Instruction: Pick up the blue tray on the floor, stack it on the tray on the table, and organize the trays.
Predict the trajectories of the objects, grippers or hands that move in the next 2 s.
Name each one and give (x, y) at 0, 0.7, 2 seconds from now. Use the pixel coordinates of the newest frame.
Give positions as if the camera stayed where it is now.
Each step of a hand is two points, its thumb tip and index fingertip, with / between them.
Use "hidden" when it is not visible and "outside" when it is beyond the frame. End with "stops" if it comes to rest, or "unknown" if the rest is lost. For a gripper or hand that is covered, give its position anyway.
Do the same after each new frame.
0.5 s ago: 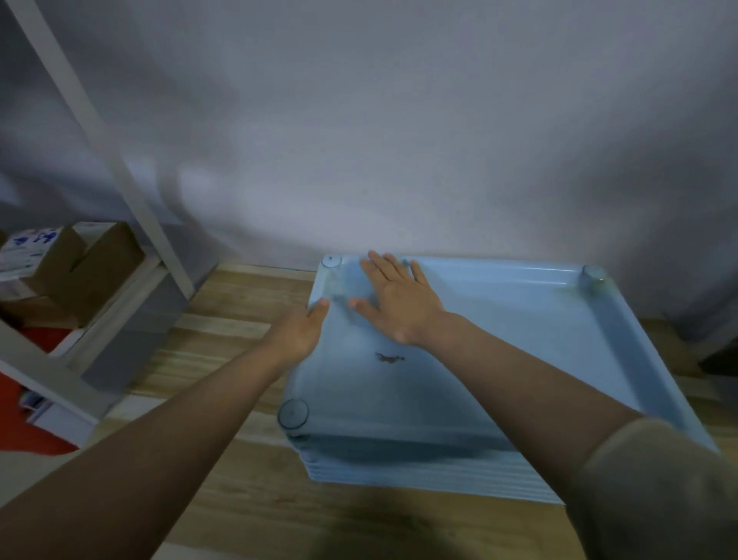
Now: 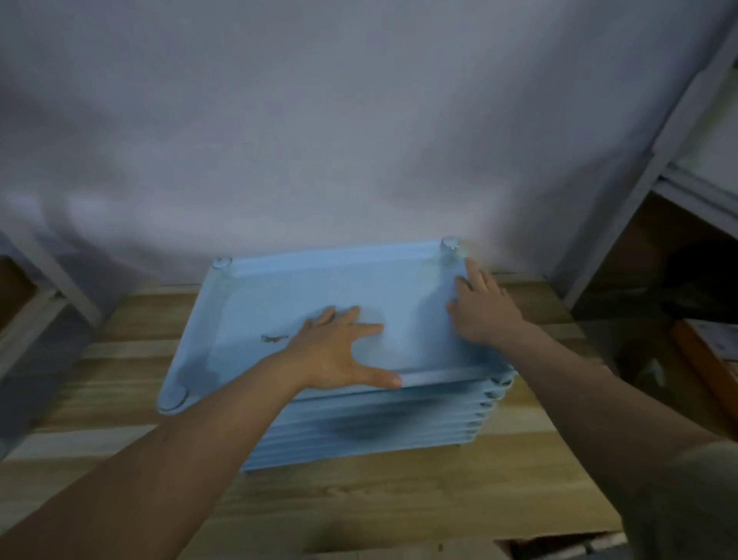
stack of blue plastic trays: (340, 346) (349, 359) (328, 284)
left hand: (398, 384)/(384, 323) (259, 402)/(255, 446) (260, 279)/(266, 310)
right hand: (451, 299)/(460, 275) (411, 392)/(413, 435) (384, 312)/(405, 331)

